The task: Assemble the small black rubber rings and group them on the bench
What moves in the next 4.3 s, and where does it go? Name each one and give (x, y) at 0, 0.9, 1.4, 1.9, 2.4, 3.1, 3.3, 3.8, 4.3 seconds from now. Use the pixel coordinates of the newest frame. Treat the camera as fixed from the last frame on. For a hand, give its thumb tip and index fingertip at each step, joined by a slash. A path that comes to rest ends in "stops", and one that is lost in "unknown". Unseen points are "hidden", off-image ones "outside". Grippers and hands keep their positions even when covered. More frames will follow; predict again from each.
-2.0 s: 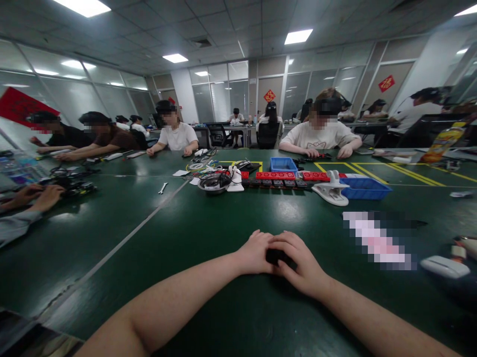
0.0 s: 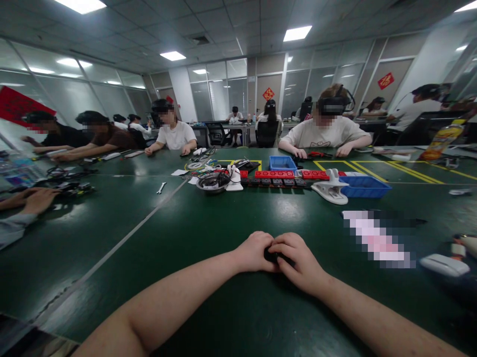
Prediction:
left hand: (281, 271)/(275, 255) (282, 267)/(275, 250) (279, 268)/(274, 255) (291, 281)/(279, 246) (284, 269)/(277, 250) (284, 276)/(281, 242) (287, 273)/(278, 246) (281, 269)/(276, 250) (282, 272)/(278, 253)
right hand: (280, 257)/(270, 255) (272, 252)/(278, 246) (283, 260)/(276, 268) (280, 250)/(280, 244) (274, 254)/(277, 248) (276, 254)/(276, 242) (274, 251)/(278, 245) (281, 255)/(272, 247) (283, 264)/(273, 266)

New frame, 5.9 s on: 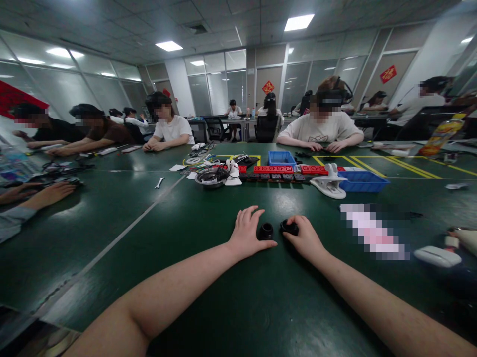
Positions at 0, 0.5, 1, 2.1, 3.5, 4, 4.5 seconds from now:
black ring with raised collar: (266, 232) (266, 232) (266, 232) (232, 205) hidden hidden (76, 287)
right hand: (287, 231)/(288, 226) (286, 231)/(285, 222) (286, 233)/(285, 223) (285, 228)/(285, 218) (283, 233)/(281, 219) (283, 233)/(280, 220) (286, 234)/(284, 215)

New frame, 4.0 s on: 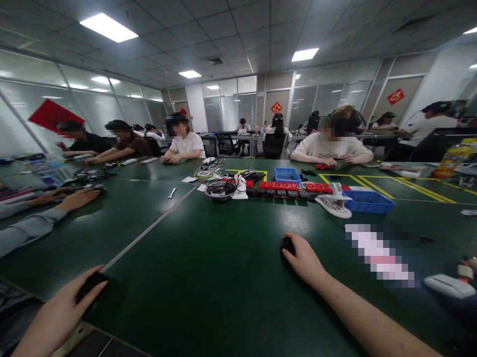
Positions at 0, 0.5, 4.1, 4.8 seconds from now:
black ring with raised collar: hidden (105, 280) (96, 280) (99, 278)
round black ring cap: (288, 245) (288, 246) (282, 255) (282, 255)
right hand: (286, 249)/(283, 235) (288, 250)/(286, 231) (278, 256)/(274, 237) (278, 256)/(273, 242)

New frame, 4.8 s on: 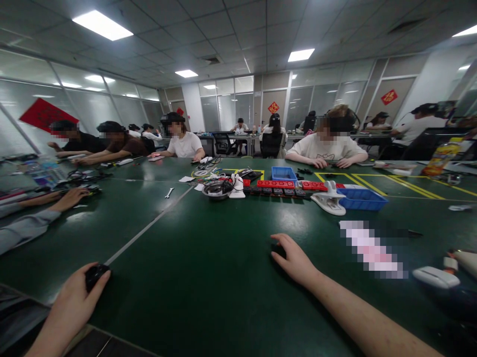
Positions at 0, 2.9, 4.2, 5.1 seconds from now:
round black ring cap: (278, 251) (278, 260) (269, 257) (273, 257)
left hand: (106, 269)/(98, 267) (314, 347)/outside (268, 273)/(274, 258) (276, 274)/(271, 254)
right hand: (274, 253)/(270, 239) (269, 261)/(278, 259) (276, 262)/(265, 257) (266, 258)/(272, 250)

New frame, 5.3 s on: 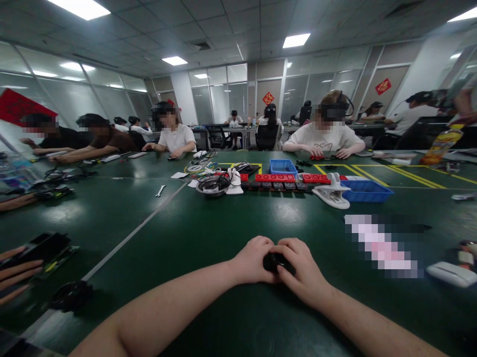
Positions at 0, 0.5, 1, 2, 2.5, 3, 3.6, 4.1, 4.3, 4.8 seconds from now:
round black ring cap: (277, 263) (275, 268) (280, 264) (281, 266) (278, 271) (282, 273) (281, 273) (277, 273) (283, 270) (280, 274)
left hand: (280, 281)/(279, 257) (282, 289)/(287, 253) (285, 284)/(275, 259) (289, 295)/(282, 254) (279, 289)/(281, 267) (285, 297)/(289, 255) (283, 291)/(278, 275) (282, 295)/(282, 272) (288, 300)/(281, 261) (282, 292)/(280, 275)
right hand: (280, 264)/(272, 255) (283, 280)/(269, 275) (273, 263)/(277, 257) (272, 267)/(276, 256) (283, 278)/(273, 277) (279, 278)/(274, 258) (277, 274)/(273, 267) (284, 288)/(273, 285) (275, 276)/(279, 260) (281, 278)/(272, 271)

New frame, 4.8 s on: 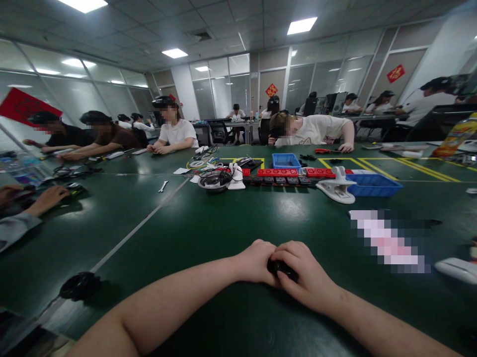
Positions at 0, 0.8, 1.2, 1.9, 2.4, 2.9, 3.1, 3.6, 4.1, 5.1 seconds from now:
left hand: (283, 285)/(281, 269) (293, 295)/(279, 260) (285, 283)/(282, 266) (294, 294)/(281, 257) (282, 283)/(279, 269) (287, 294)/(288, 262) (293, 298)/(283, 257) (282, 291)/(278, 271) (290, 304)/(290, 262) (282, 291)/(279, 274)
right hand: (282, 272)/(273, 265) (275, 265)/(281, 258) (281, 267)/(278, 260) (274, 266)/(280, 255) (285, 272)/(275, 264) (283, 275)/(276, 262) (274, 268)/(280, 255) (281, 274)/(275, 267) (284, 279)/(274, 267) (290, 284)/(285, 296)

